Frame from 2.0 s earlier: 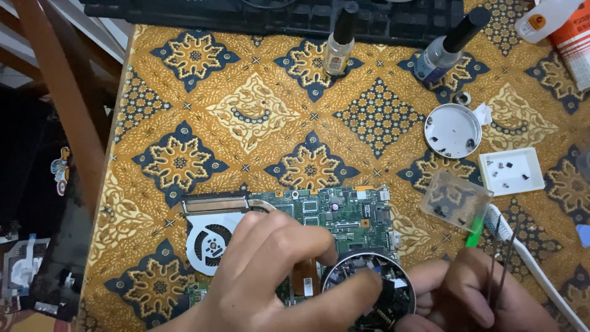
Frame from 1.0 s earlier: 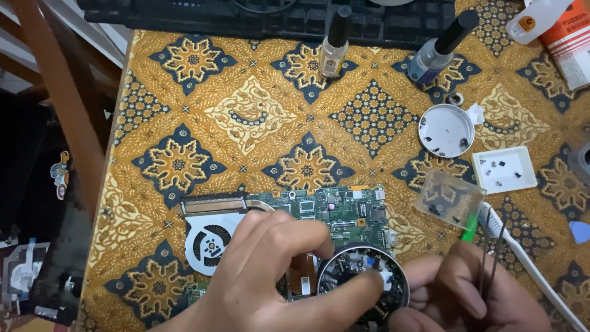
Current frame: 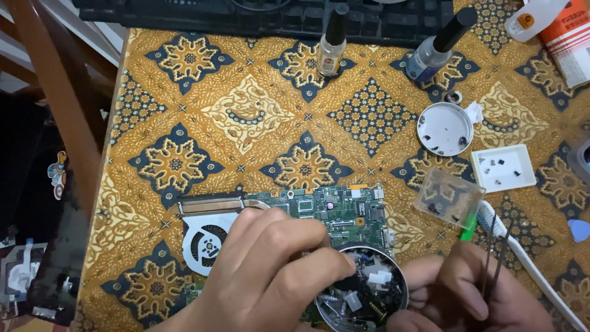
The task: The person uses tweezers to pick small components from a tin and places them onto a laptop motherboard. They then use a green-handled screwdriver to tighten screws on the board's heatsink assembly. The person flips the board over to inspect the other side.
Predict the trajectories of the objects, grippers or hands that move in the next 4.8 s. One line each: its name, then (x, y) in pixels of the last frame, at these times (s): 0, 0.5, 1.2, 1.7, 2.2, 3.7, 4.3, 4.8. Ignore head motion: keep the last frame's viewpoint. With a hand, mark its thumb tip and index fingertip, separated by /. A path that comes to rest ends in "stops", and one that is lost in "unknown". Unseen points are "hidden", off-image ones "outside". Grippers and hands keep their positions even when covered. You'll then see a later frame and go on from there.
round metal tin of small parts: (361, 289) (360, 286) (362, 285) (360, 283) (359, 282) (328, 294) (352, 291) (366, 278)
metal tweezers: (490, 263) (487, 264) (498, 264) (499, 263) (498, 262) (431, 265) (450, 270) (458, 240)
left hand: (343, 307)/(348, 256) outside/(354, 230) (349, 293)/(374, 268) (366, 306)/(377, 267) (369, 312)/(380, 269) (361, 288)/(346, 291) outside (262, 324)/(278, 300)
right hand: (454, 273)/(461, 304) (424, 307)/(455, 315) (419, 300)/(454, 305) (430, 296)/(457, 305) (489, 255)/(454, 293) (382, 311)/(422, 300) (374, 320)/(435, 303) (426, 244)/(451, 285)

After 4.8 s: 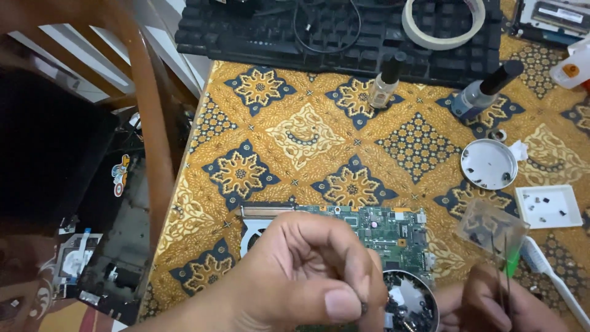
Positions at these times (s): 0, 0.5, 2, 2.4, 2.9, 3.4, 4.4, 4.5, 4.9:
round metal tin of small parts: (406, 302) (416, 294) (409, 162) stops
metal tweezers: (503, 277) (518, 282) hidden hidden hidden hidden outside stops
green-handled screwdriver: (534, 311) (534, 311) (534, 311) (534, 311) (534, 311) (534, 311) (544, 279) (544, 276) (511, 236)
left hand: (356, 303)/(356, 292) (348, 282)/(362, 291) (357, 263)/(369, 242) (354, 255)/(371, 233) (355, 252)/(373, 230) (354, 245)/(366, 215) (349, 216)/(360, 198) (349, 208)/(361, 191) (345, 197)/(361, 178)
right hand: (468, 277)/(495, 322) (483, 312)/(508, 317) (488, 262)/(500, 237) (503, 326)/(510, 298) unknown

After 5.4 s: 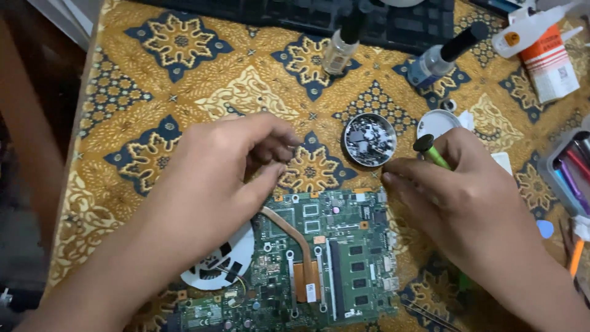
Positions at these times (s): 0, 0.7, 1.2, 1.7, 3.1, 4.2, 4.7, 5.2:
green-handled screwdriver: (437, 159) (355, 134) (522, 249) (510, 278) (383, 268) hidden hidden hidden
left hand: (278, 173)/(301, 144) (276, 172)/(290, 163) (294, 190)/(311, 183) (291, 185)/(301, 169) (298, 263)/(281, 274) (292, 296)/(282, 300) (280, 283)/(263, 309) (276, 300)/(262, 316)
right hand: (396, 186)/(396, 161) (331, 175)/(321, 155) (506, 251)/(481, 224) (519, 254)/(467, 221) (439, 254)/(370, 248) (359, 298)/(395, 294) (378, 266)/(403, 298) (369, 285)/(378, 284)

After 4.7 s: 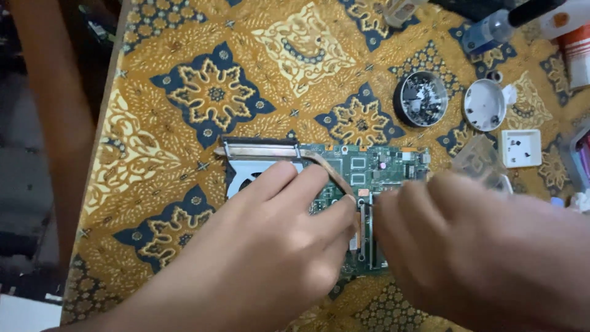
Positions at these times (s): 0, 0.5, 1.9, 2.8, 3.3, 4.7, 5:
left hand: (334, 221)/(312, 246) (324, 240)/(308, 254) (324, 245)/(328, 240) (324, 232)/(338, 222) (320, 239)/(350, 216) (326, 238)/(352, 218) (329, 236)/(348, 221)
right hand: (416, 218)/(439, 247) (407, 235)/(417, 234) (414, 213)/(448, 239) (419, 217)/(410, 227) (417, 218)/(418, 229) (400, 206)/(434, 231) (426, 204)/(463, 240)

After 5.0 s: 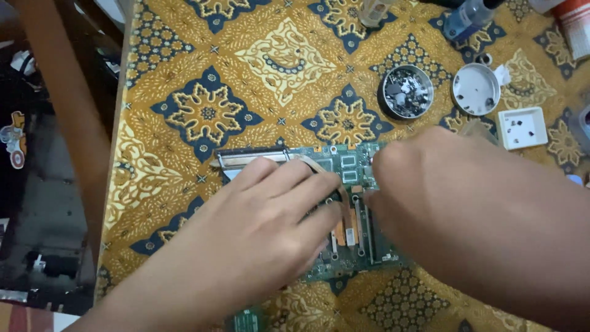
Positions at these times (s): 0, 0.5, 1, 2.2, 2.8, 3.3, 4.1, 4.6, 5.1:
green-handled screwdriver: hidden (444, 236) (437, 244) (444, 249) (457, 248) (409, 247) (364, 201) hidden hidden
left hand: (317, 232)/(334, 217) (333, 275)/(342, 196) (317, 218)/(343, 205) (335, 172)/(322, 193) (254, 237)/(256, 219) (348, 276)/(333, 183) (327, 270)/(313, 177) (320, 266)/(299, 185) (318, 266)/(299, 183)
right hand: (414, 194)/(452, 227) (416, 271)/(415, 212) (407, 272)/(407, 223) (411, 275)/(409, 220) (422, 269)/(423, 232) (394, 277)/(385, 228) (382, 197)/(371, 191) (370, 211)/(352, 191) (384, 221)/(373, 210)

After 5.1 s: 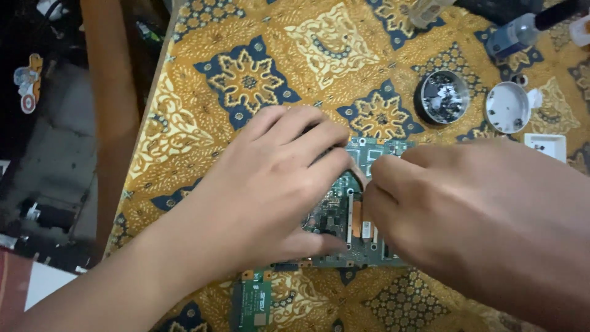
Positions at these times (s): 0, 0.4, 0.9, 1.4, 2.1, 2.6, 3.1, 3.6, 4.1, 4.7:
left hand: (337, 253)/(336, 168) (335, 255)/(341, 168) (337, 260)/(342, 166) (333, 260)/(343, 172) (335, 257)/(340, 169) (330, 250)/(339, 171) (335, 259)/(348, 169) stops
right hand: (405, 221)/(396, 208) (414, 197)/(428, 220) (388, 196)/(397, 203) (381, 220)/(428, 234) (405, 258)/(403, 256) (359, 286)/(395, 289) (440, 263)/(439, 266) (421, 262)/(432, 270) (438, 253)/(447, 255) (449, 193)/(461, 208)

